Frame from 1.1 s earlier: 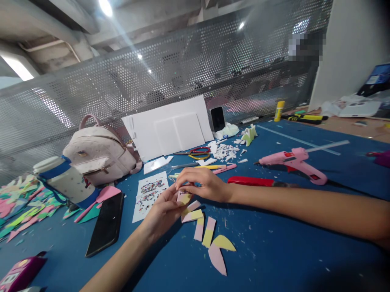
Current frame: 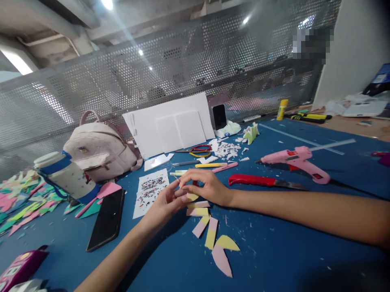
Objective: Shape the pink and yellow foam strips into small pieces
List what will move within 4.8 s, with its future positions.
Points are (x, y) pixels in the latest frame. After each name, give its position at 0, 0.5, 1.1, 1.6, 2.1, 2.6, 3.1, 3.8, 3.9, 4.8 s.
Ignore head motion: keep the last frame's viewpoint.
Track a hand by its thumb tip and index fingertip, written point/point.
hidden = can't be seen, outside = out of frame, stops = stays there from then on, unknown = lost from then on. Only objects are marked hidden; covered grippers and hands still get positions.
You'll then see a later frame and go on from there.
pink and yellow segmented foam fish: (205, 226) (205, 227) (199, 218) (194, 213) (197, 215) (200, 218) (201, 217) stops
left hand: (190, 196)/(190, 180) (192, 196)/(187, 183) (180, 188)/(180, 188) (178, 184)/(174, 188) (189, 191)/(185, 196) (193, 197)/(191, 202) (189, 198)/(192, 202) (193, 203)/(195, 211) (194, 206)/(195, 214) (192, 207)/(193, 215)
right hand: (184, 187)/(182, 189) (184, 187)/(181, 189) (183, 179)/(182, 181) (185, 173)/(185, 174) (183, 178)/(184, 179) (181, 181)/(183, 184) (183, 176)/(182, 177) (183, 173)/(183, 175) (183, 172)/(183, 175) (185, 169)/(186, 172)

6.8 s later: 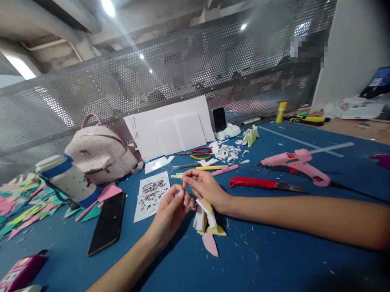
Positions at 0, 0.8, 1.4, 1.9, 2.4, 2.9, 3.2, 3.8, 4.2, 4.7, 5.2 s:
pink and yellow segmented foam fish: (204, 221) (204, 220) (206, 221) (205, 220) (205, 221) (201, 221) (200, 220) (195, 219) stops
left hand: (185, 189)/(184, 192) (185, 190)/(185, 194) (190, 194)/(184, 199) (184, 191)/(177, 198) (198, 206)/(199, 210) (191, 199)/(187, 213) (186, 193)/(187, 191) (177, 186)/(172, 182) (179, 189)/(177, 187) (173, 185)/(174, 186) (177, 187)/(177, 188)
right hand: (182, 177)/(183, 179) (186, 174)/(185, 176) (183, 176)/(184, 179) (185, 173)/(186, 176) (185, 177)/(185, 180) (184, 175)/(184, 177) (182, 175)/(183, 177) (182, 176)/(182, 178) (181, 176)/(182, 179) (181, 179)/(183, 181) (179, 185)/(180, 187)

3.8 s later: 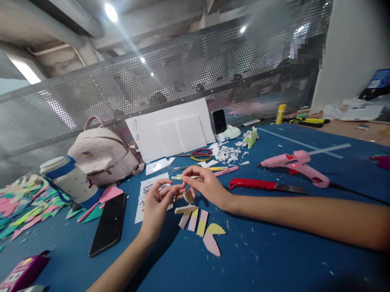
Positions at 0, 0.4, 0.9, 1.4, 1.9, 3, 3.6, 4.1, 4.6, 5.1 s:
left hand: (178, 187)/(173, 183) (180, 190)/(178, 188) (174, 186)/(174, 187) (177, 188)/(177, 189) (181, 192)/(178, 192) (182, 190)/(181, 198) (178, 188)/(179, 192) (179, 191)/(181, 196) (179, 191)/(183, 196) (179, 190)/(181, 200)
right hand: (182, 177)/(183, 180) (182, 177)/(182, 180) (182, 180)/(183, 182) (180, 186)/(180, 188) (179, 189)/(182, 190) (181, 188)/(184, 190) (180, 186)/(182, 188) (181, 189)/(180, 191) (182, 190)/(182, 192) (179, 186)/(180, 187)

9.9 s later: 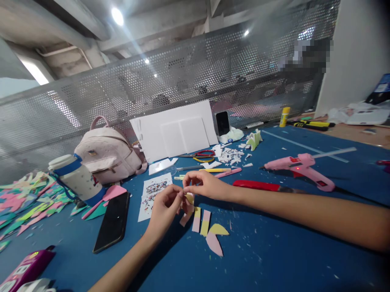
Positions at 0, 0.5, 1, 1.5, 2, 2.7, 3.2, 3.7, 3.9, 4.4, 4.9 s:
pink and yellow segmented foam fish: (197, 220) (197, 220) (197, 220) (197, 220) (198, 220) (198, 217) (195, 209) (194, 200) (194, 201) (195, 204) (194, 208)
left hand: (185, 191)/(187, 196) (185, 190)/(186, 201) (183, 189)/(185, 199) (183, 189)/(183, 200) (185, 192)/(185, 203) (189, 182)/(190, 192) (184, 181)/(186, 194) (189, 187)/(191, 197) (191, 188)/(192, 198) stops
right hand: (184, 190)/(186, 190) (184, 192)/(186, 191) (184, 191)/(186, 190) (184, 190)/(185, 190) (258, 207)/(257, 214) (190, 186)/(192, 185) (190, 186)/(191, 187) (192, 187)/(192, 188) (193, 189)/(194, 188) (194, 194)/(198, 189) (196, 193)/(198, 189)

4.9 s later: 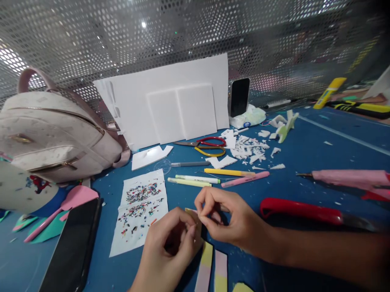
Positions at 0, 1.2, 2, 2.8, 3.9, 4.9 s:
pink and yellow segmented foam fish: (205, 264) (206, 265) (207, 267) (206, 279) stops
left hand: (199, 223)/(198, 239) (196, 223)/(200, 228) (193, 221)/(196, 234) (195, 220)/(191, 234) (180, 223)/(190, 227) (186, 226)/(194, 233)
right hand: (204, 222)/(210, 220) (200, 221)/(203, 224) (196, 215)/(198, 219) (196, 222)/(198, 224) (198, 216)/(198, 229) (192, 224)/(195, 223)

